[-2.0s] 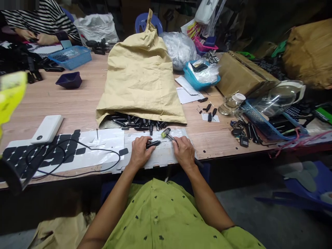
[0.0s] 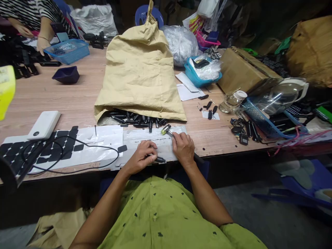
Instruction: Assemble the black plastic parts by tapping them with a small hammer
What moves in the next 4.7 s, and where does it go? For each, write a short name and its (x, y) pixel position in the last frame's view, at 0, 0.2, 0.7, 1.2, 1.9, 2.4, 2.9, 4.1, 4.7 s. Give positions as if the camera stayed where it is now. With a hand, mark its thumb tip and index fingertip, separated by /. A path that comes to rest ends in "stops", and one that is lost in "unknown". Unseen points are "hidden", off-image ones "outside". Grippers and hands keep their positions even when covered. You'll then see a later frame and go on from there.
small hammer with yellow-green tip: (171, 134) (170, 134) (170, 134) (170, 134) (170, 134) (166, 143) (160, 145) (170, 135) (170, 134)
black plastic part: hidden hidden (133, 125) (140, 130) (153, 142) (153, 142) (150, 142) (153, 140) (150, 155)
left hand: (156, 154)/(156, 159) (159, 174)/(159, 172) (136, 127)/(136, 124) (137, 133)/(138, 130) (151, 144)/(152, 140) (152, 144)/(153, 141) (152, 144)/(153, 141) (148, 141)/(151, 141) (160, 156)/(154, 156)
right hand: (174, 138)/(172, 133) (174, 138)/(171, 133) (173, 137)/(171, 133) (173, 137)/(171, 133) (174, 137)/(172, 134) (169, 147)/(163, 141) (164, 149)/(158, 143) (174, 139)/(172, 134) (174, 138)/(171, 134)

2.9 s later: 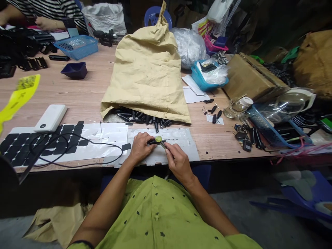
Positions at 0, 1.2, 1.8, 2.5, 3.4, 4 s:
small hammer with yellow-green tip: (164, 145) (173, 136) (173, 135) (172, 136) (171, 141) (163, 142)
black plastic part: (153, 142) (156, 140) (153, 154) hidden hidden hidden
left hand: (154, 144)/(156, 141) (151, 140)/(154, 140) (163, 156)/(157, 155) (150, 135)/(149, 135) (156, 140)/(156, 137) (156, 140)/(157, 137)
right hand: (167, 150)/(161, 143) (177, 140)/(175, 135) (177, 139)/(174, 135) (176, 139)/(173, 135) (174, 145)/(168, 138) (167, 146)/(161, 140)

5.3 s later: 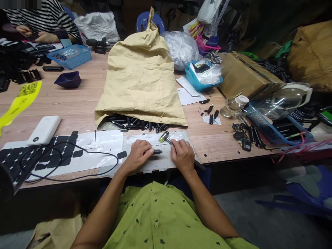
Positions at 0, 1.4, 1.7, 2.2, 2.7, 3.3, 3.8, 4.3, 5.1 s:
small hammer with yellow-green tip: (169, 141) (169, 141) (169, 140) (168, 145) (168, 148) (160, 149) (173, 140) stops
black plastic part: hidden (149, 143) (150, 145) (151, 146) (152, 145) (150, 145) (152, 144) (161, 175) hidden
left hand: (153, 148)/(151, 156) (147, 144)/(152, 137) (150, 147)/(151, 139) (152, 146)/(151, 144) (153, 147)/(153, 144) (153, 146)/(153, 144) (152, 144)/(152, 144) (162, 177)/(161, 174) (135, 129)/(134, 124)
right hand: (173, 145)/(170, 140) (173, 144)/(170, 139) (173, 143)/(171, 140) (171, 149)/(166, 145) (170, 152)/(165, 145) (164, 152)/(158, 147) (177, 145)/(174, 140) stops

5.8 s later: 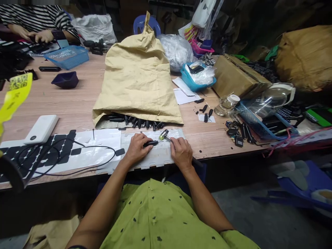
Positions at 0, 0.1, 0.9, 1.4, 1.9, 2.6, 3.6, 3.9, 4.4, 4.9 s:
small hammer with yellow-green tip: (168, 138) (169, 139) (166, 146) (159, 146) (171, 139) (169, 139) (168, 140) (168, 139) (169, 139) (165, 145)
black plastic part: (150, 143) (151, 143) (152, 142) (150, 143) (152, 142) (159, 172) hidden hidden hidden hidden
black plastic part: hidden hidden hidden hidden hidden hidden (132, 131) (143, 142) (149, 141) (151, 142)
left hand: (152, 145)/(153, 141) (151, 144)/(153, 141) (153, 143)/(154, 141) (152, 144)/(153, 143) (152, 142)/(153, 141) (158, 171)/(160, 168) (129, 134)/(131, 131) (138, 144)/(142, 140) (149, 143)/(149, 139) (150, 143)/(152, 141)
right hand: (172, 142)/(170, 138) (173, 142)/(170, 138) (168, 149)/(163, 144) (163, 150)/(157, 145) (175, 143)/(172, 139) (173, 143)/(171, 139) (172, 143)/(170, 140) (172, 143)/(170, 140) (173, 142)/(170, 138) (168, 148)/(163, 144)

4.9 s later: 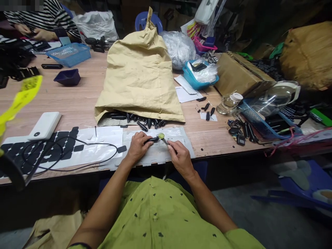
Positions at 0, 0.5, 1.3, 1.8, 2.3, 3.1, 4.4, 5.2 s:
small hammer with yellow-green tip: (166, 142) (160, 144) (171, 138) (171, 138) (170, 138) (167, 143) (173, 137) (171, 137)
black plastic part: (151, 140) (150, 141) (153, 148) (150, 156) hidden hidden hidden hidden
black plastic part: (142, 126) (142, 126) (142, 126) (142, 126) (142, 130) (151, 141) (151, 141) (153, 166)
left hand: (151, 141)/(153, 139) (151, 142)/(153, 140) (153, 150)/(154, 147) (154, 159)/(156, 154) (142, 132)/(144, 130) (152, 143)/(154, 140) (152, 143)/(154, 141) (157, 172)/(157, 165)
right hand: (168, 146)/(163, 142) (164, 147)/(158, 143) (175, 141)/(172, 138) (175, 141)/(173, 138) (174, 141)/(172, 138) (170, 146)/(164, 142) (177, 140)/(174, 138) (175, 141)/(172, 138)

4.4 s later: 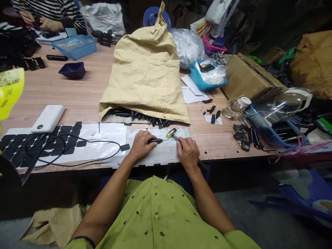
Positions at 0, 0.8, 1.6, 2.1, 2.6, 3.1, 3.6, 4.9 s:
small hammer with yellow-green tip: (175, 138) (174, 138) (172, 138) (173, 137) (174, 140) (166, 145) (166, 143) (173, 138)
black plastic part: (155, 140) (155, 166) hidden hidden hidden hidden hidden hidden
black plastic part: hidden hidden (148, 121) (154, 141) (155, 141) (154, 141) (154, 141) hidden
left hand: (155, 142)/(157, 140) (159, 172)/(159, 165) (147, 123)/(148, 119) (154, 143)/(157, 138) (153, 143)/(154, 140) (155, 142)/(156, 140) (155, 143)/(156, 141) (135, 119)/(133, 118)
right hand: (179, 141)/(176, 138) (177, 142)/(175, 138) (176, 141)/(174, 139) (176, 141)/(175, 138) (177, 145)/(171, 140) (169, 149)/(164, 145) (169, 146)/(164, 143) (177, 141)/(175, 138)

